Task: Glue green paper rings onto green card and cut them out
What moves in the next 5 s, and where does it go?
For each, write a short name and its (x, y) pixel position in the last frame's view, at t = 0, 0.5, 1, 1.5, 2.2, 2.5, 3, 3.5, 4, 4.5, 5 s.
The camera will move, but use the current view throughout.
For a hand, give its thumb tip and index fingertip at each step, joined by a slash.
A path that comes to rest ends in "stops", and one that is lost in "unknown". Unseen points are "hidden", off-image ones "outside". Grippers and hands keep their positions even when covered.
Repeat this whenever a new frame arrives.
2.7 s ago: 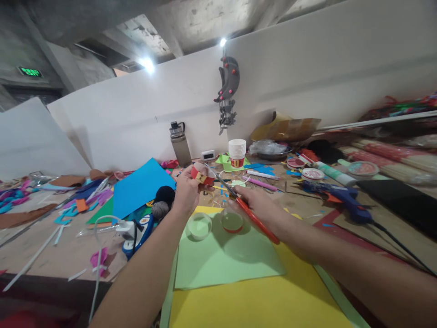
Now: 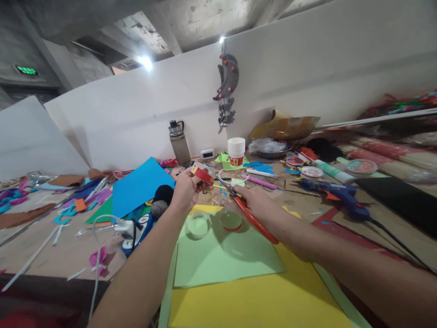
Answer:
red-handled scissors: (240, 201) (240, 201) (240, 201) (240, 201) (241, 201) (240, 201) (240, 201) (240, 202) (241, 200) (249, 175) (254, 171)
red paper ring with yellow print: (202, 173) (200, 171) (201, 172) (200, 172) (201, 174) (201, 173) (203, 176) (201, 175) (200, 172) (220, 181) (228, 178)
left hand: (211, 173)/(206, 171) (210, 173)/(206, 171) (212, 174)/(207, 172) (208, 171)/(205, 172) (212, 172)/(206, 170) (211, 170)/(207, 172) (214, 172)/(208, 175) (212, 171)/(211, 175) (207, 174)/(207, 174) (215, 180)/(209, 180) (225, 182)/(218, 173)
right hand: (228, 199)/(229, 200) (228, 200)/(229, 200) (228, 199)/(230, 200) (228, 199)/(229, 201) (228, 200)/(229, 200) (229, 201)/(229, 201) (229, 199)/(231, 199) (229, 199)/(231, 202) (230, 198)/(235, 202) (229, 183)/(237, 176) (235, 181)/(244, 172)

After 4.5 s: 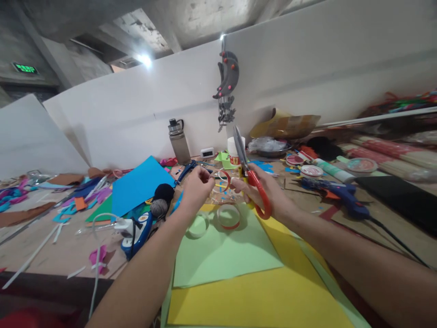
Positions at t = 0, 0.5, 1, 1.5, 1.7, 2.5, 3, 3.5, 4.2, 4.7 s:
red-handled scissors: (249, 173) (253, 170) (253, 169) (254, 167) (259, 165) (259, 169) (250, 173) (247, 180) (251, 192) (252, 194)
red paper ring with yellow print: (220, 179) (228, 176) (219, 174) (217, 165) (228, 169) (236, 174) (223, 169) (226, 174) (219, 177) (218, 169)
left hand: (215, 179)/(209, 179) (225, 181)/(217, 172) (217, 172)/(216, 175) (217, 172)/(217, 172) (224, 179)/(225, 178) (236, 184)/(234, 183) (223, 174)/(220, 176) (215, 174)/(215, 174) (219, 183)/(220, 182) (219, 177)/(217, 179)
right hand: (229, 181)/(236, 174) (234, 179)/(244, 171) (238, 177)/(243, 169) (239, 175)/(242, 165) (238, 174)/(244, 164) (237, 179)/(245, 168) (236, 179)/(237, 165) (244, 182)/(244, 175) (254, 192)/(247, 178) (256, 193)/(249, 178)

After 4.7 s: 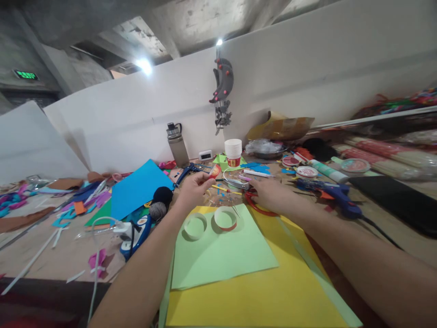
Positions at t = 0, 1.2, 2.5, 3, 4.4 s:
red-handled scissors: (249, 196) (239, 198) stops
red paper ring with yellow print: (215, 172) (231, 182) (230, 186) (234, 181) (231, 185)
left hand: (216, 179)/(214, 182) (221, 175)/(222, 185) (225, 235)/(233, 207) (217, 206)/(221, 203) (200, 217)/(202, 211)
right hand: (253, 195)/(246, 180) (227, 194)/(224, 173) (228, 195)/(226, 177) (231, 185)/(231, 174) (229, 199)/(229, 206)

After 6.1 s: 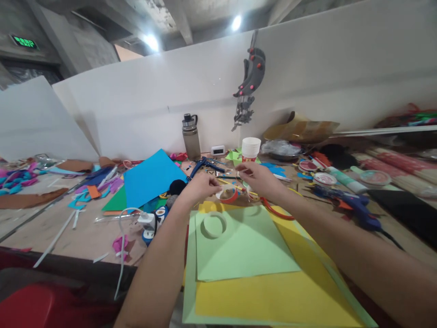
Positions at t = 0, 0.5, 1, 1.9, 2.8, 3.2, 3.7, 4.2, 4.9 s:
red paper ring with yellow print: (244, 175) hidden hidden hidden (249, 195) (245, 193) (240, 190) stops
red paper ring with white inside: (227, 195) (244, 215) (247, 219) (247, 208) stops
pale green-white paper ring: (213, 225) (213, 225) (213, 225) (213, 225) (213, 225) (213, 225) (213, 225) (213, 225) (223, 211)
small light green card sheet: (242, 244) (242, 244) (242, 244) (242, 244) (242, 244) (242, 244) (247, 229) stops
left hand: (222, 190)/(219, 191) (237, 201)/(234, 203) (227, 201)/(219, 206) (231, 201)/(218, 206) (209, 212)/(214, 209) (209, 211)/(215, 210) (214, 199)/(218, 201) (223, 195)/(218, 196) (222, 223)/(227, 204)
right hand: (239, 173)/(234, 171) (247, 222)/(235, 199) (250, 237)/(231, 201) (254, 194)/(256, 175) (254, 187)/(252, 177) (255, 196)/(252, 200) (247, 189)/(242, 189) (248, 198)/(243, 194) (255, 189)/(251, 188)

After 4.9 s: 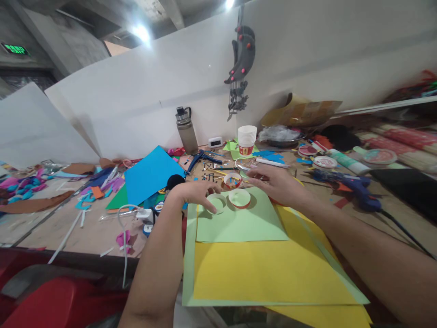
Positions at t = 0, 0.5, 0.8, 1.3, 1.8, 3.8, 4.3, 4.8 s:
red paper ring with white inside: (240, 199) (240, 199) (240, 199) (242, 190) (232, 180) (246, 168) (237, 173) hidden
pale green-white paper ring: (215, 203) (215, 204) (214, 194) (220, 178) (213, 171) (203, 164) stops
left hand: (217, 214)/(223, 196) (217, 200)/(215, 196) (214, 189)/(211, 189) (212, 174)/(211, 178) (206, 170)/(205, 173) (204, 162)/(203, 165) unknown
right hand: (248, 178)/(245, 178) (256, 169)/(254, 172) (253, 174)/(252, 174) (249, 196)/(248, 197) (233, 178)/(232, 180) (241, 167)/(235, 165) (229, 176)/(232, 175) (216, 180)/(217, 175)

